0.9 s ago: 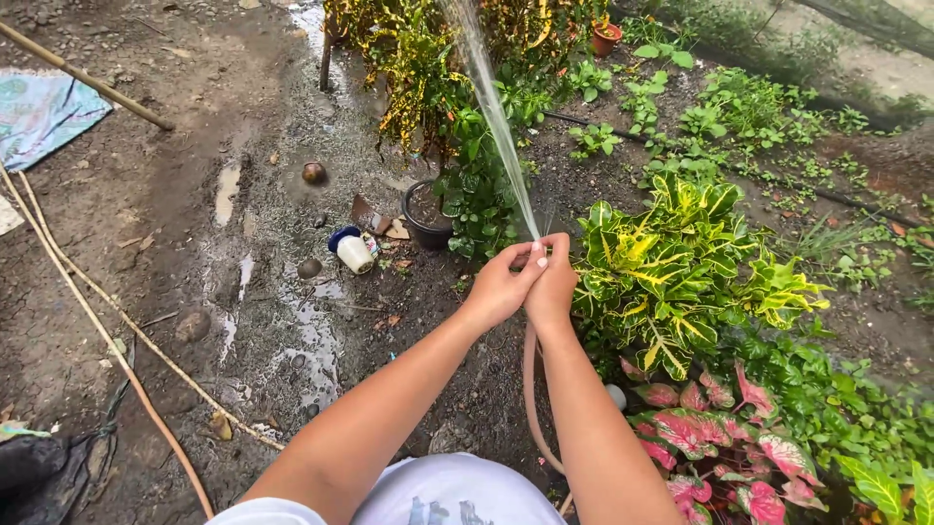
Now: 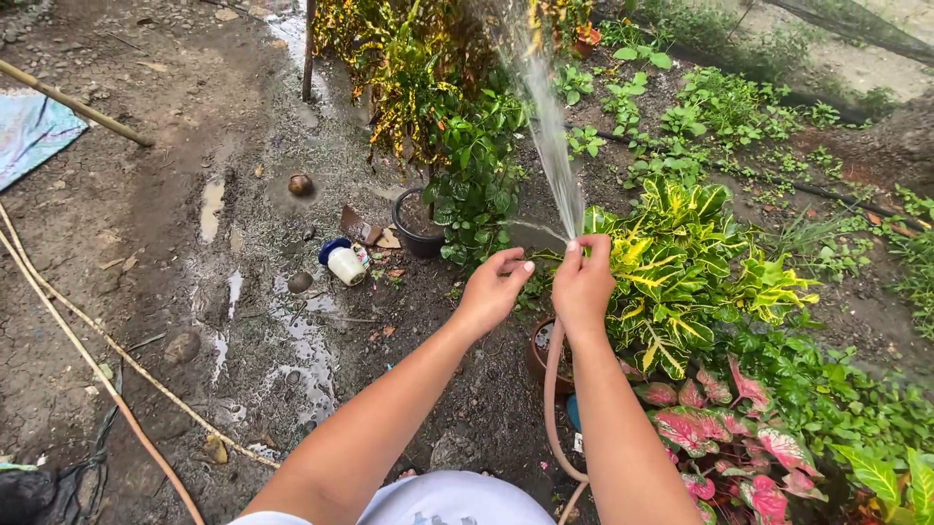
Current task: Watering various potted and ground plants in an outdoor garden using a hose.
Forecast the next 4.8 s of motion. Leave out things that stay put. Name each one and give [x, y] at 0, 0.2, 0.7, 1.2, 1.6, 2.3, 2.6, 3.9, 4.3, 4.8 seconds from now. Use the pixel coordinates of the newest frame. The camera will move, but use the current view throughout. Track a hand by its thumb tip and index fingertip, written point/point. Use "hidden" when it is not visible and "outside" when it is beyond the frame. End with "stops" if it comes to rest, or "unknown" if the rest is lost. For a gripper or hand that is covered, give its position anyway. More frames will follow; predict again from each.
pinkish-tan garden hose: [550, 373] [544, 367] [521, 365] [501, 362] [503, 364] [517, 369] [508, 366] [482, 359] [499, 366] [534, 391]
left hand: [530, 266]/[520, 252] [514, 235]/[507, 218] [476, 226]/[472, 211] [460, 241]/[455, 227] [462, 253]/[453, 242] [465, 256]/[456, 245] [465, 258]/[457, 247] [459, 264]/[456, 253] [467, 271]/[462, 260] [465, 275]/[461, 263]
right hand: [574, 244]/[580, 245] [562, 236]/[570, 236] [512, 242]/[519, 243] [486, 245]/[491, 245] [487, 253]/[494, 254] [505, 261]/[511, 263] [491, 259]/[497, 261] [468, 254]/[475, 249] [505, 256]/[493, 277] [535, 297]/[524, 314]

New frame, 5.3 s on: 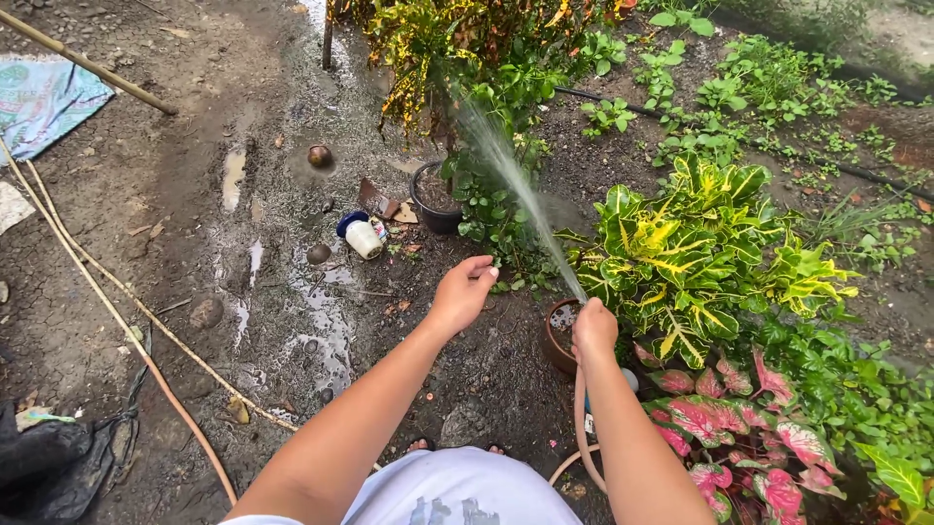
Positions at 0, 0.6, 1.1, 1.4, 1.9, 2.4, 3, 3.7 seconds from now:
pinkish-tan garden hose: [579, 405] [587, 409] [581, 403] [570, 396] [568, 394] [579, 423] [579, 460] [575, 414]
left hand: [494, 272]/[489, 259] [495, 272]/[490, 258] [493, 270]/[489, 258] [491, 271]/[486, 259] [495, 272]/[489, 259] [495, 275]/[490, 263] [491, 277]/[487, 266] [458, 277]/[454, 266]
right hand: [594, 302]/[581, 317] [610, 304]/[597, 315] [600, 297]/[586, 311] [582, 288]/[571, 298] [579, 287]/[571, 296] [590, 317]/[576, 334] [612, 368]/[617, 380] [605, 303]/[594, 311]

